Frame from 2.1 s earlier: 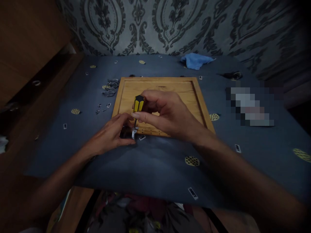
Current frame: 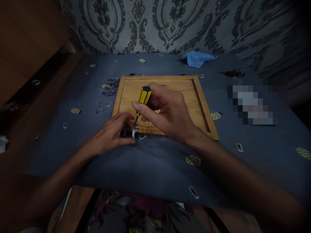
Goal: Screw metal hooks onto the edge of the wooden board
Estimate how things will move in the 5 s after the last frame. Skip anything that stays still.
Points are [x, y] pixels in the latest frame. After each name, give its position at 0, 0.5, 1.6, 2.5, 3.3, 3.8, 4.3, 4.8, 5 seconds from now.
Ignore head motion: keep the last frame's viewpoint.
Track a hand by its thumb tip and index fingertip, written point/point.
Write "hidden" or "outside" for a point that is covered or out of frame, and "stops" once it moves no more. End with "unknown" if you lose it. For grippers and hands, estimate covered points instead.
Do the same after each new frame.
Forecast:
yellow and black screwdriver: [143, 100] [141, 103] [141, 102] [147, 95] [138, 105] [138, 105] [140, 102] [140, 105] [138, 107]
right hand: [132, 105]/[149, 109] [131, 108]/[145, 110] [130, 107]/[147, 109] [132, 99]/[150, 107] [130, 112]/[144, 113] [130, 110]/[147, 111] [132, 107]/[148, 109] [131, 109]/[149, 110] [132, 111]/[143, 108]

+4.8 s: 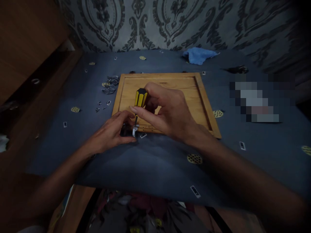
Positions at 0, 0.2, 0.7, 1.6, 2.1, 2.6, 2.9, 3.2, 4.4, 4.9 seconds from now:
yellow and black screwdriver: [139, 103] [138, 104] [138, 106] [139, 105] [139, 110] [140, 107] [139, 106] [145, 99] [139, 108] [148, 94]
right hand: [131, 107]/[149, 108] [131, 109]/[144, 105] [128, 113]/[147, 114] [129, 109]/[147, 112] [130, 113]/[141, 114] [129, 114]/[143, 118] [125, 110]/[145, 114] [128, 103]/[148, 110] [130, 114]/[143, 118] [131, 96]/[153, 107]

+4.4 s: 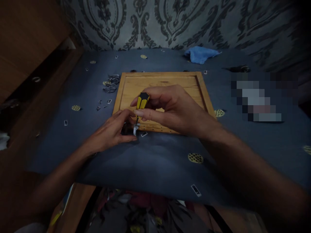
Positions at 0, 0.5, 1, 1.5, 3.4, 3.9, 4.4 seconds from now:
yellow and black screwdriver: [141, 106] [150, 91] [143, 100] [140, 107] [143, 103] [142, 103] [141, 105]
right hand: [132, 112]/[145, 116] [133, 94]/[155, 105] [130, 105]/[152, 110] [130, 111]/[144, 115] [130, 105]/[149, 110] [132, 110]/[144, 115] [127, 110]/[149, 115]

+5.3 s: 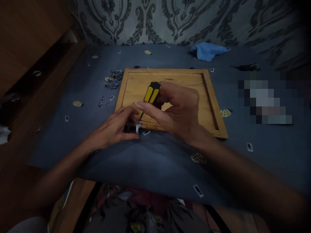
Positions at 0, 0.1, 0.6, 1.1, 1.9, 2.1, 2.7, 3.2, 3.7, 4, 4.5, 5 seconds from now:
yellow and black screwdriver: [149, 98] [149, 98] [147, 99] [150, 97] [150, 96] [149, 97] [149, 99] [150, 99] [145, 101] [144, 100] [148, 98] [154, 93]
right hand: [133, 101]/[154, 109] [133, 103]/[153, 109] [132, 106]/[150, 110] [132, 103]/[152, 107] [134, 100]/[153, 107] [133, 101]/[152, 107] [132, 103]/[152, 108] [133, 101]/[155, 107] [134, 108]/[150, 113] [132, 107]/[156, 110] [134, 103]/[155, 110] [134, 98]/[159, 108]

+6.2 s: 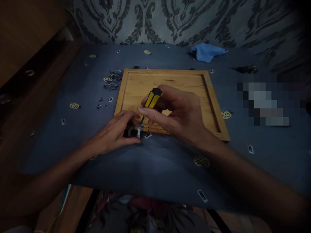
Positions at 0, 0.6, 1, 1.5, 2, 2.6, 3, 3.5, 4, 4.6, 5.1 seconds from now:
yellow and black screwdriver: [150, 102] [144, 106] [148, 103] [171, 88] [150, 101] [148, 103] [151, 103] [145, 105] [168, 89] [152, 100] [146, 109]
right hand: [133, 111]/[150, 111] [134, 113]/[149, 114] [134, 110]/[156, 113] [139, 100]/[172, 108] [134, 107]/[158, 114] [132, 114]/[146, 110] [133, 114]/[146, 111] [132, 114]/[151, 115] [143, 94]/[176, 103] [137, 104]/[159, 109] [130, 115]/[150, 117]

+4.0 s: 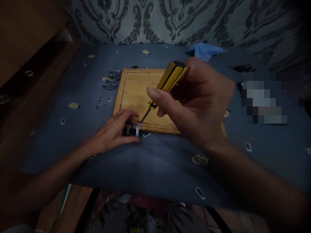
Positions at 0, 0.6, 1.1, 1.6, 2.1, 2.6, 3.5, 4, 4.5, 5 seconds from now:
yellow and black screwdriver: [163, 87] [148, 98] [143, 108] [146, 104] [146, 104] [148, 101] [149, 100] [140, 106] [143, 104] [145, 102]
right hand: [139, 92]/[171, 101] [133, 103]/[156, 107] [128, 113]/[147, 115] [128, 113]/[145, 112] [130, 113]/[146, 113] [131, 105]/[152, 112] [132, 103]/[151, 109] [130, 115]/[145, 113] [129, 112]/[151, 111] [130, 107]/[156, 110]

